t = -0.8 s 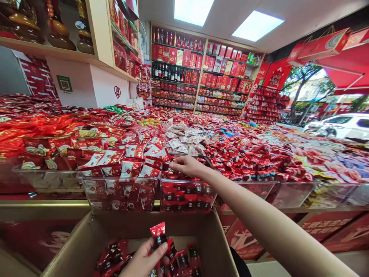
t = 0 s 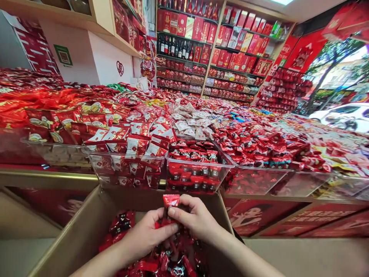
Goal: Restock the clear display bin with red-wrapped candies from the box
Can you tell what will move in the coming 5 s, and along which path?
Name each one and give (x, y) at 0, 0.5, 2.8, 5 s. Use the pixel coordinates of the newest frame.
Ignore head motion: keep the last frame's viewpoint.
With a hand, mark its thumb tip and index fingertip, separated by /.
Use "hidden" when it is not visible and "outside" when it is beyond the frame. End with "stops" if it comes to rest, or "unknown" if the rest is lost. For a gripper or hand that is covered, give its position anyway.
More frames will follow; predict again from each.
left hand: (179, 223)/(179, 224) (180, 227)/(185, 225) (165, 206)/(161, 218) unknown
right hand: (171, 213)/(167, 210) (176, 213)/(175, 211) (183, 157)/(184, 160) (189, 139)/(186, 141)

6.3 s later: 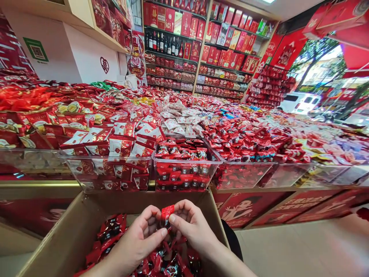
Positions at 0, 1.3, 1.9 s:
red and black wrapped candy: (167, 216) (179, 150) hidden
right hand: (172, 215)/(174, 213) (184, 158)/(183, 155) (172, 151)/(177, 148)

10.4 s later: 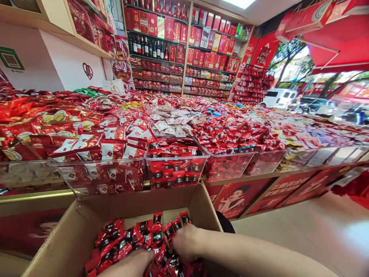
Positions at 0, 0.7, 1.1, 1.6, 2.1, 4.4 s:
left hand: outside/(152, 269) (163, 214)/(171, 216) (163, 221)/(169, 208) (154, 213)/(157, 201) (161, 220)/(158, 205) unknown
right hand: (174, 263)/(184, 253) (168, 210)/(172, 211) (172, 205)/(173, 208) (169, 214)/(171, 208) (173, 205)/(172, 204) (161, 255)/(159, 257)

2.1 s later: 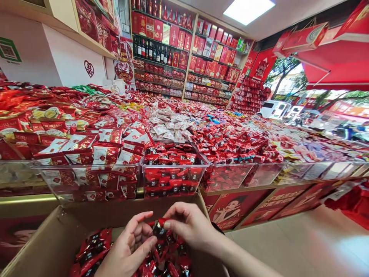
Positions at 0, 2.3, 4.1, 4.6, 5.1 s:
red and black wrapped candy: hidden hidden (171, 133) (165, 147) hidden
right hand: (167, 220)/(167, 217) (150, 272)/(147, 274) (171, 137)/(171, 133) (164, 153)/(165, 154) (146, 205)/(148, 199)

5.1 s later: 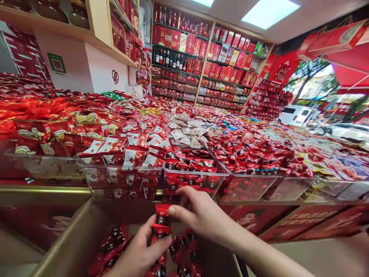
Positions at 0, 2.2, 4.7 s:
right hand: (173, 208)/(173, 202) (192, 165)/(188, 164) (184, 188)/(186, 192)

